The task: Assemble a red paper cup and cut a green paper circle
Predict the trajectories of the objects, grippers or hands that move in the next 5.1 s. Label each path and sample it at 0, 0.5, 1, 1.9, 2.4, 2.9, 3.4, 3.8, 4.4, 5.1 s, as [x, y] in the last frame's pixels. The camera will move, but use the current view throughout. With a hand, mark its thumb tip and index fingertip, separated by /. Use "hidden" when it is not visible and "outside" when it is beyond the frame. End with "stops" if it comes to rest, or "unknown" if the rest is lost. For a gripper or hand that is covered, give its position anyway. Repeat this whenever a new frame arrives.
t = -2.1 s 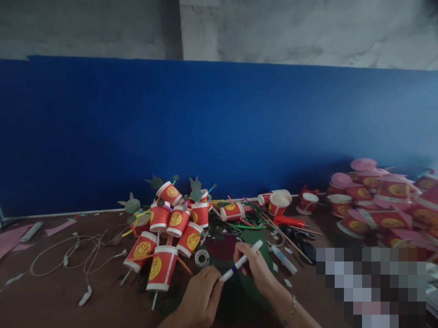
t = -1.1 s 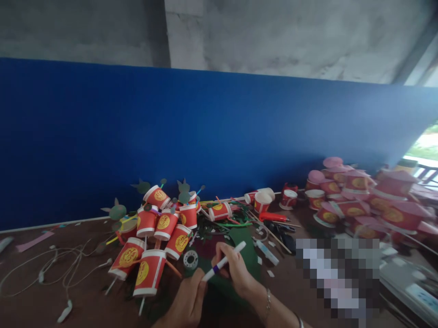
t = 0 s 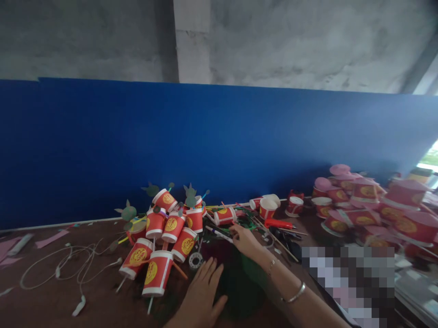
white marker with purple band: [220, 234] [223, 247] stops
curved green paper piece: [238, 284] [238, 284] [241, 285] [222, 220] [218, 221] [218, 217] [219, 221] [220, 224] [222, 227] [223, 232]
black-handled scissors: hidden hidden hidden [258, 224] [236, 238] [235, 247] [234, 249] [233, 249] [235, 252] [234, 253]
left hand: [221, 297]/[224, 267] [224, 315]/[228, 276] [223, 309]/[227, 272] [209, 231]/[207, 223] [207, 233]/[205, 225] [204, 229]/[206, 221] [202, 233]/[204, 226] [203, 236]/[205, 229] [204, 238]/[207, 229] [205, 241]/[208, 231]
right hand: [238, 240]/[228, 232] [235, 241]/[228, 238] [232, 235]/[226, 232] [251, 220]/[248, 216] [239, 237]/[229, 230] [242, 261]/[228, 245] [237, 257]/[228, 256] [237, 258]/[229, 260] [239, 261]/[231, 262] [239, 264]/[230, 263]

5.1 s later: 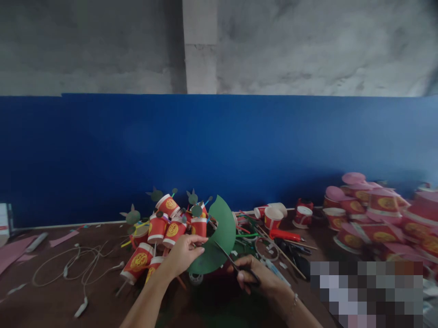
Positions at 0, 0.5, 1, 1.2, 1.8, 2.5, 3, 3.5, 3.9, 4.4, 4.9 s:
curved green paper piece: [221, 241] [222, 246] [221, 254] [221, 258] [219, 269] [218, 269] [218, 267] [230, 285] stops
black-handled scissors: [234, 264] [235, 267] [234, 271] [233, 272] [233, 277] [234, 257] [244, 248] [236, 255] [233, 265] stops
left hand: [204, 249]/[208, 239] [204, 252]/[209, 243] [205, 257]/[210, 248] [204, 261]/[212, 252] [206, 271]/[215, 261] [209, 257]/[214, 239] [212, 264]/[213, 262] [203, 294]/[208, 292] [212, 279]/[220, 272] [216, 282]/[220, 287] [209, 286]/[212, 274]
right hand: [239, 276]/[230, 275] [239, 281]/[230, 278] [238, 288]/[230, 283] [237, 291]/[230, 283] [237, 295]/[230, 290] [231, 272]/[230, 261] [236, 254]/[236, 250] [236, 267]/[241, 260] [240, 279]/[237, 264] [238, 282]/[234, 264] [239, 278]/[235, 267]

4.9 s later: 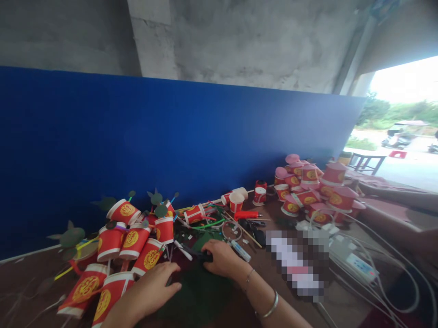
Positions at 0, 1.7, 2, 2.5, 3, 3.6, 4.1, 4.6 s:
black-handled scissors: [200, 255] [195, 244] [196, 246] [196, 250] [198, 254] [196, 257] stops
right hand: [207, 266]/[204, 256] [205, 255]/[198, 245] [204, 256]/[199, 248] [205, 258]/[199, 252] [205, 254]/[202, 248] [291, 281]/[299, 262] [290, 274]/[299, 257] [285, 269]/[297, 249]

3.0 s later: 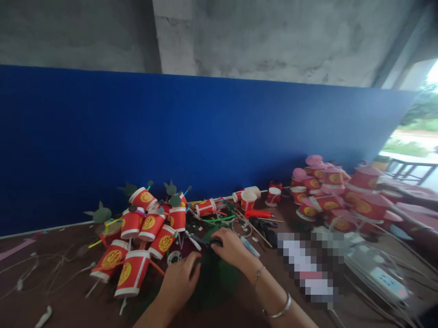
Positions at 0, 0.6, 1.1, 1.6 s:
right hand: [215, 246]/[212, 240] [302, 286]/[313, 268] [302, 278]/[314, 263] [297, 273]/[313, 255]

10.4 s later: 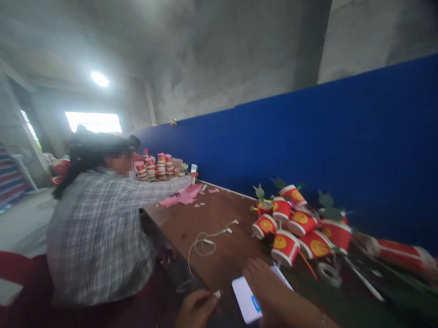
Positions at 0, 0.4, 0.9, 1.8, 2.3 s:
smartphone: [264, 292] [258, 290] [256, 301] [264, 303] [263, 285]
left hand: [218, 292]/[216, 306] [226, 297]/[223, 317] [230, 307]/[223, 324] [233, 314]/[227, 321] [207, 274]/[214, 270]
right hand: [254, 311]/[243, 276] [261, 318]/[245, 288] outside/[241, 291] [253, 320]/[243, 291] [266, 306]/[244, 273]

